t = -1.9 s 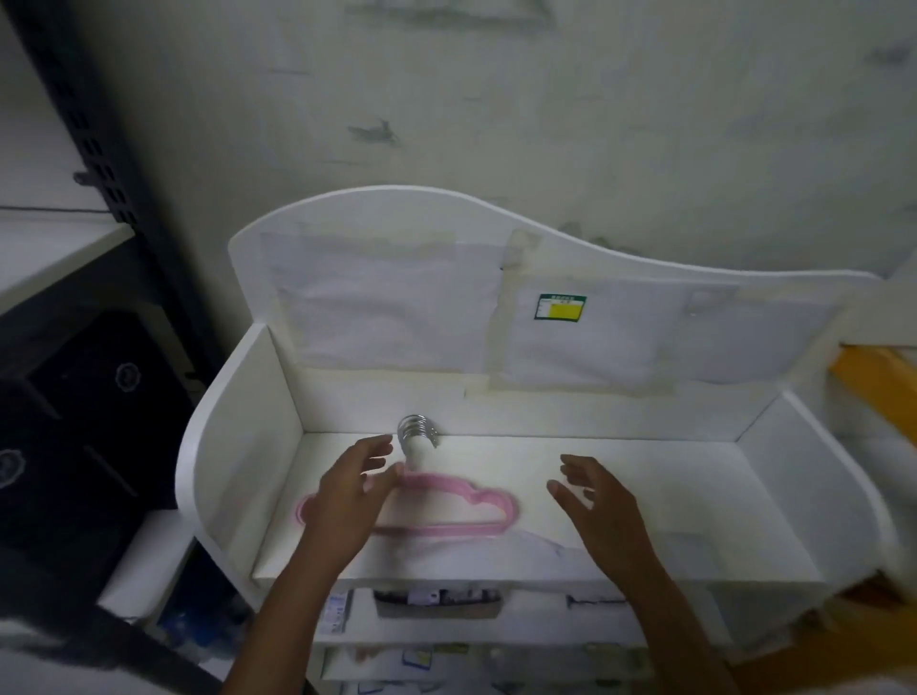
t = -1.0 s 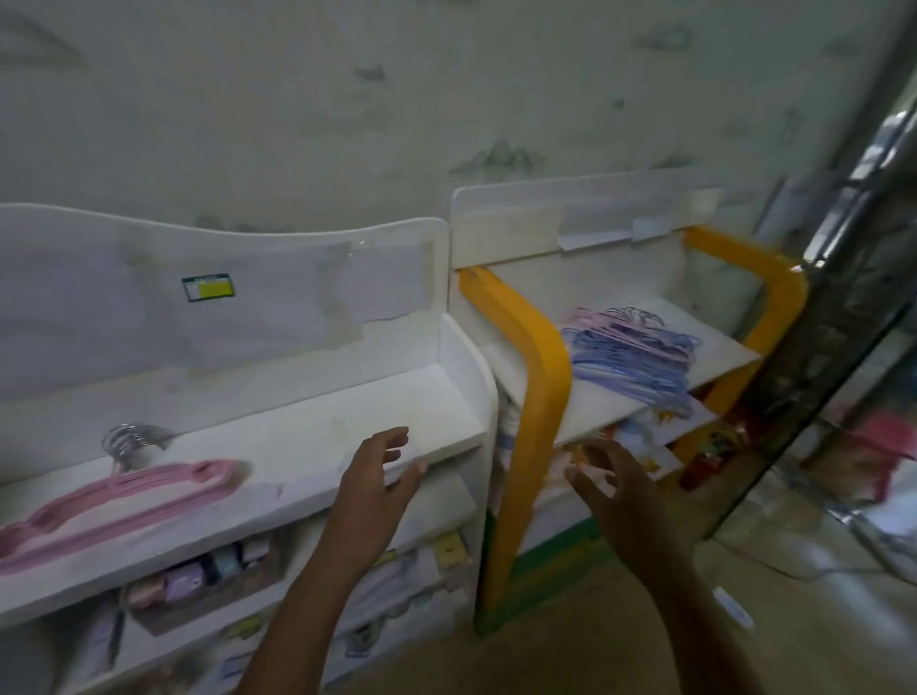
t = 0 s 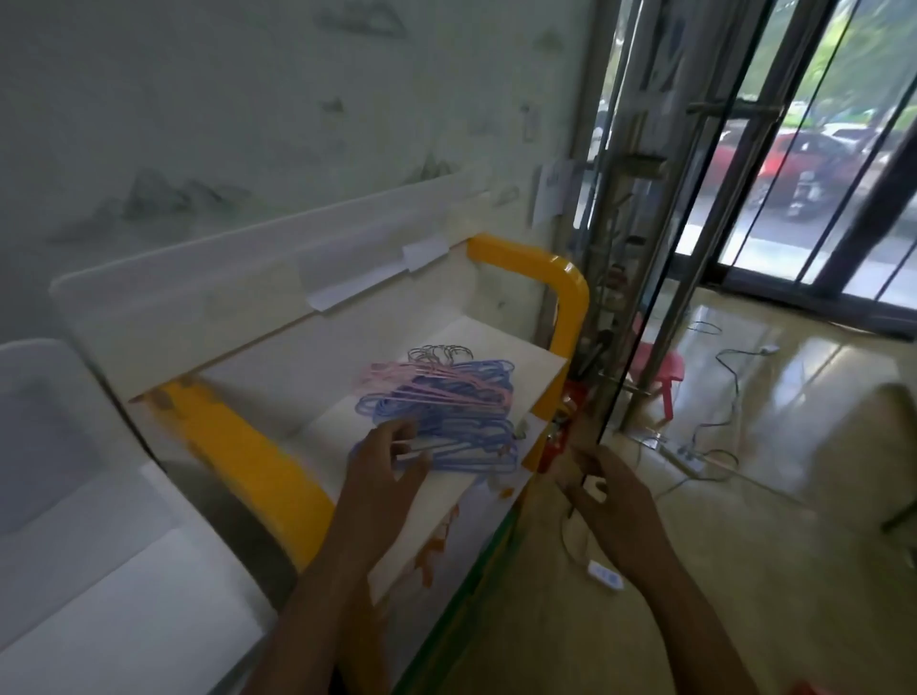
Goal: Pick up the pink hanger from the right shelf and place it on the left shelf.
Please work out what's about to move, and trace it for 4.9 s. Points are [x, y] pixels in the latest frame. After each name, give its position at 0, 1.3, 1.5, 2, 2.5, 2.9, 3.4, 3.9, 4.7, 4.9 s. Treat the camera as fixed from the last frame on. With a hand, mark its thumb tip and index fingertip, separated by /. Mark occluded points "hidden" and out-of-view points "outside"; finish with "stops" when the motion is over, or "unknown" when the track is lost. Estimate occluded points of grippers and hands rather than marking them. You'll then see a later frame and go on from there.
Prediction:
pink hanger: [434, 385] [434, 385] [434, 385] [434, 385] [420, 357] [423, 346] [419, 335] [431, 329] [493, 442] [465, 502]
pink hanger: hidden [442, 380] [442, 380] [442, 380] [442, 380] [446, 386] [449, 379] [460, 371] [485, 469] [451, 506]
left hand: [424, 454]/[416, 422] [383, 385]/[390, 366] [371, 382]/[360, 377] [348, 376]/[354, 379] [341, 369]/[345, 370] [347, 374]/[349, 371] [342, 364]/[346, 360] [345, 367]/[354, 359] [389, 564]/[389, 544] outside/[346, 674]
right hand: [563, 481]/[574, 448] [500, 376]/[501, 362] [497, 376]/[498, 361] [500, 371]/[502, 358] [506, 367]/[508, 359] [497, 392]/[504, 390] [512, 365]/[508, 367] [521, 351]/[516, 352] [552, 402]/[540, 408] [523, 424]/[518, 433]

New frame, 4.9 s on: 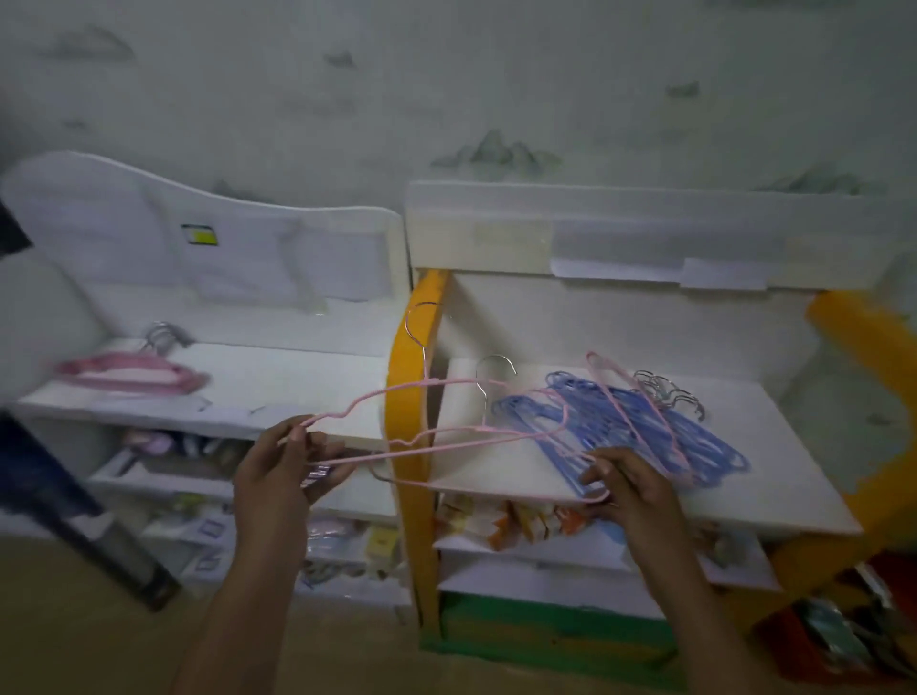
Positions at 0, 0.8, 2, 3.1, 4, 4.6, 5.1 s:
pink hanger: [434, 417] [68, 428] [32, 329] [56, 325] [109, 359] [124, 366] [128, 367]
pink hanger: [490, 461] [204, 443] [140, 349] [139, 370] [146, 379] stops
left hand: [300, 432]/[317, 424] outside outside outside [43, 350]/[48, 345] [63, 362]/[81, 353] [70, 361]/[89, 355]
right hand: [603, 465]/[585, 463] [279, 436]/[265, 433] [193, 321]/[182, 322] [185, 360]/[171, 355] [201, 360]/[198, 358] [177, 370]/[178, 364] [181, 372]/[181, 372]

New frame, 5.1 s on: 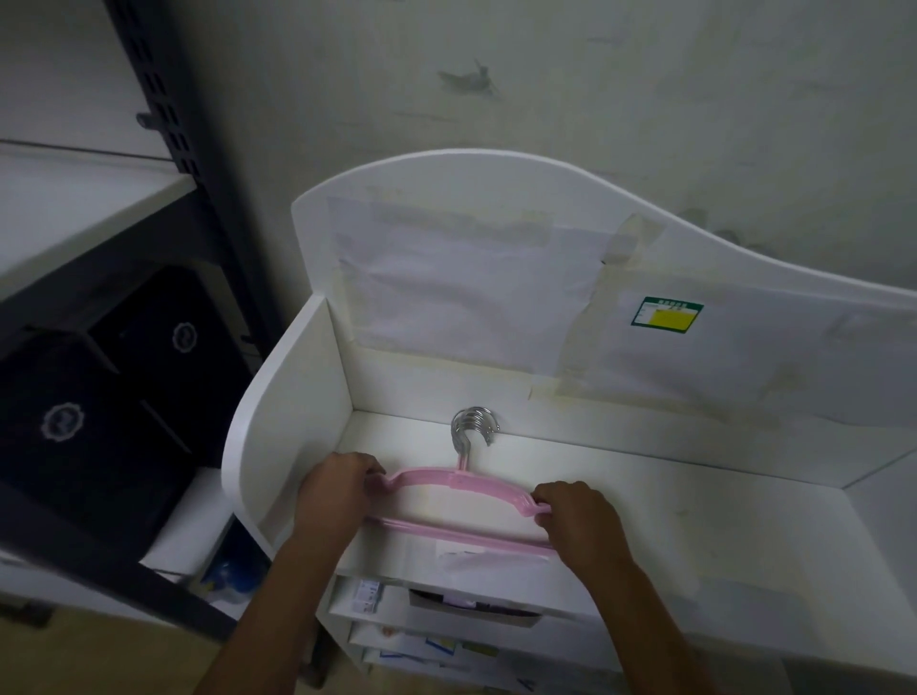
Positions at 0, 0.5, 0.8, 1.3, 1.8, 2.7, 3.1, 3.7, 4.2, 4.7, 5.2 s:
left hand: [363, 487]/[384, 473] [361, 488]/[386, 472] [375, 486]/[381, 465] [541, 528]/[533, 479] outside outside outside outside outside outside outside
right hand: [543, 515]/[537, 512] [543, 510]/[541, 510] [541, 515]/[544, 515] [744, 582]/[756, 544] outside unknown

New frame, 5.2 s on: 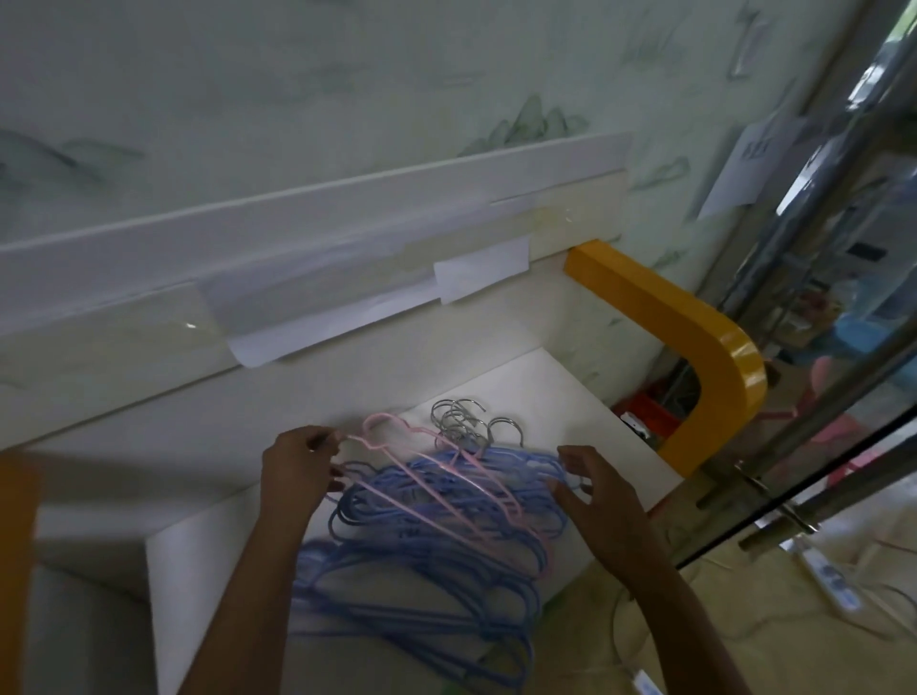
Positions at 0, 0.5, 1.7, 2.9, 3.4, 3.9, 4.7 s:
pink hanger: [441, 499] [411, 516] [415, 479] hidden hidden hidden hidden
pink hanger: [458, 473] [458, 473] [488, 485] outside hidden hidden hidden
left hand: [335, 438]/[341, 440] [270, 515]/[277, 518] [260, 526]/[267, 523] unknown
right hand: [547, 479]/[559, 450] [561, 525]/[562, 500] [597, 518]/[589, 517] outside unknown

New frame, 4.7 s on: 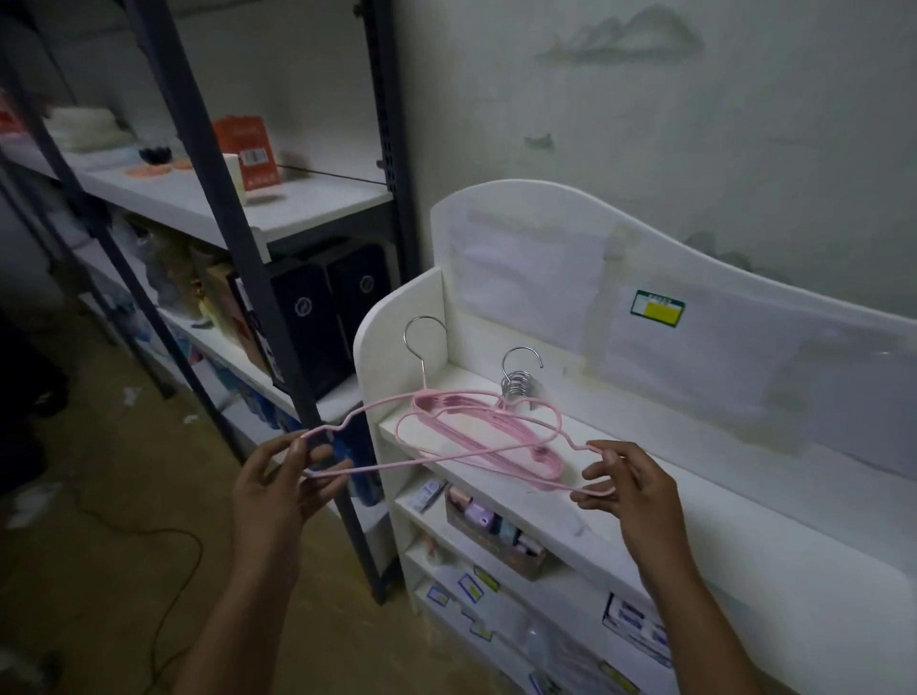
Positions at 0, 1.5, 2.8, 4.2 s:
pink hanger: [427, 427] [445, 380] [470, 405] [472, 409]
pink hanger: [502, 444] [486, 430] stops
left hand: [297, 449]/[310, 437] [375, 365]/[383, 364] [419, 394]/[428, 386] [420, 398]/[439, 393]
right hand: [609, 455]/[588, 453] [563, 460]/[554, 453] [552, 460]/[552, 454] [548, 453]/[544, 455]

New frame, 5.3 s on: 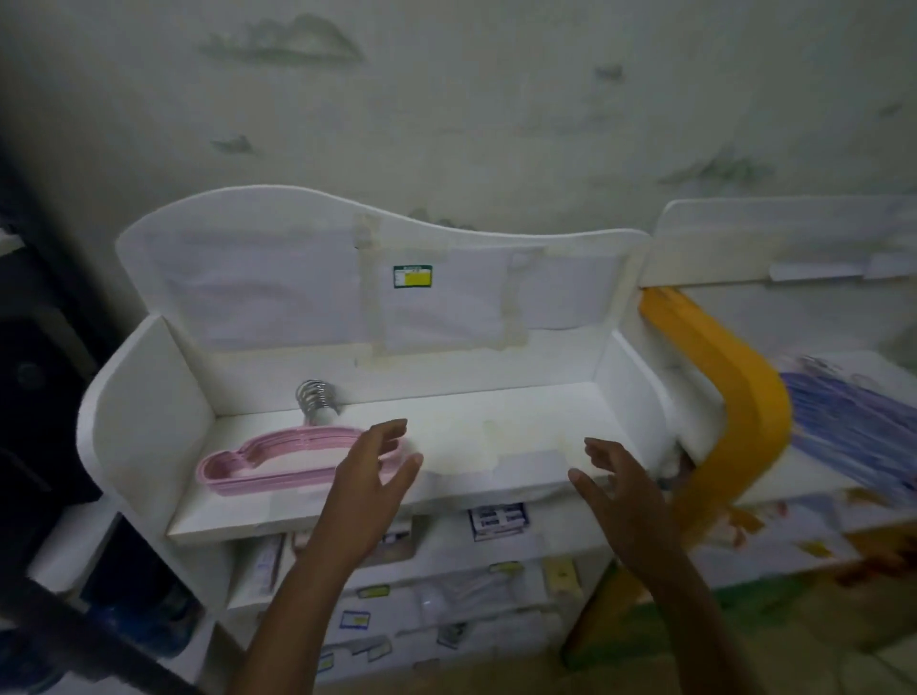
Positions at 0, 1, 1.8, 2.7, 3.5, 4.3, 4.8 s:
pink hanger: hidden [839, 396] [839, 396] [839, 396] [809, 406] [861, 390] [847, 376]
left hand: [415, 457]/[407, 423] [835, 497]/[819, 463] [864, 416]/[867, 394] [842, 364]/[831, 351] [781, 342]/[771, 341] [817, 370]/[824, 372] [819, 372]/[824, 371]
right hand: [574, 470]/[588, 440] outside outside outside outside outside outside

